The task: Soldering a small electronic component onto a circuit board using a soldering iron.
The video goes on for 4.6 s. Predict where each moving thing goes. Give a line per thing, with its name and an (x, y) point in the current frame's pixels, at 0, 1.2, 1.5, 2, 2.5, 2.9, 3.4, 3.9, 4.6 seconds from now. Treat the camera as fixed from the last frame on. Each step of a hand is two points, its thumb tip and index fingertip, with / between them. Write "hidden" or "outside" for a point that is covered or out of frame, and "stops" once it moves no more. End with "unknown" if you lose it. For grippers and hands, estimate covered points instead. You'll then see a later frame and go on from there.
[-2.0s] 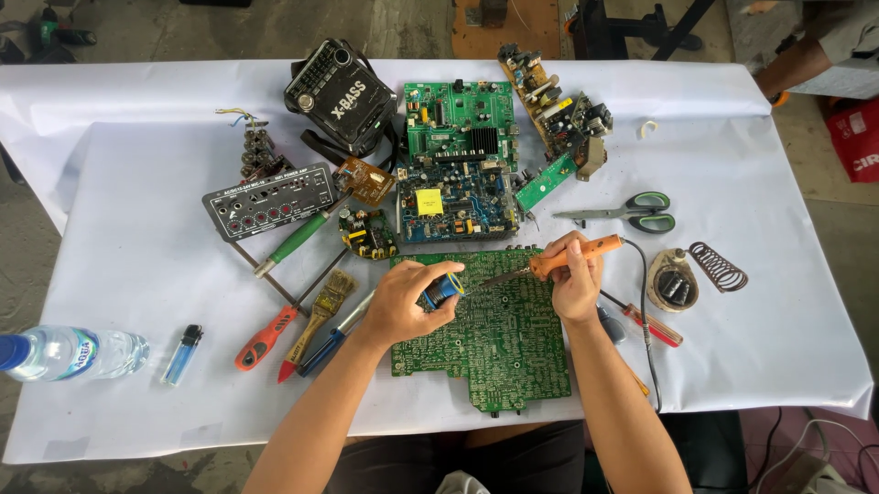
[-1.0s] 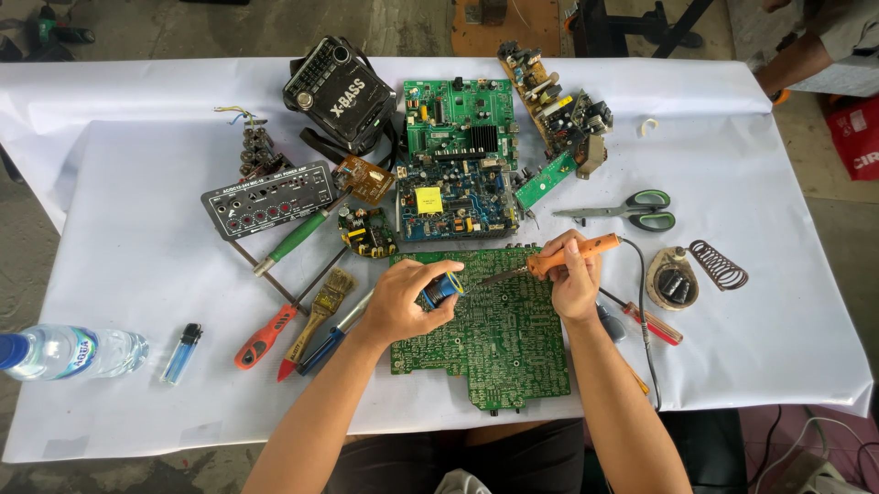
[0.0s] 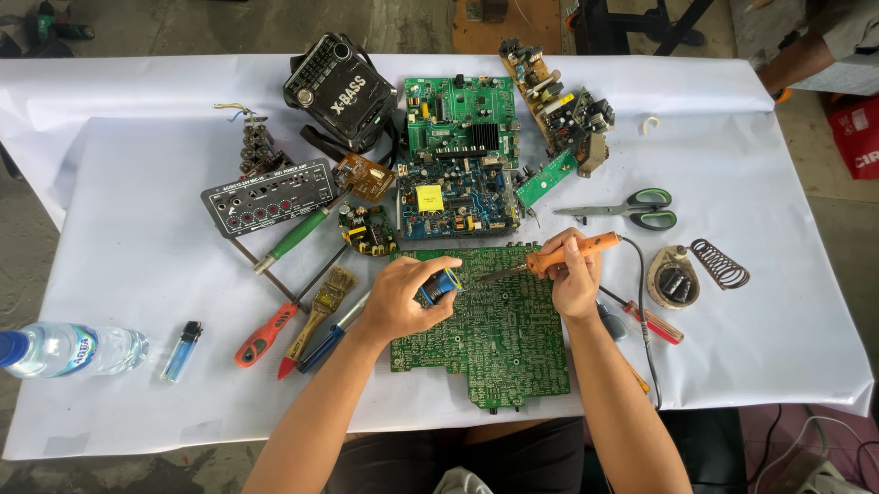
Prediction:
left hand: (451, 293)/(460, 261) (451, 293)/(460, 262) (450, 293)/(460, 262) (451, 293)/(459, 261) (452, 295)/(461, 263) (460, 299)/(468, 268) stops
right hand: (575, 238)/(548, 254) (573, 238)/(547, 253) (574, 238)/(546, 254) (575, 238)/(547, 254) (581, 239)/(552, 253) (597, 237)/(564, 254) stops

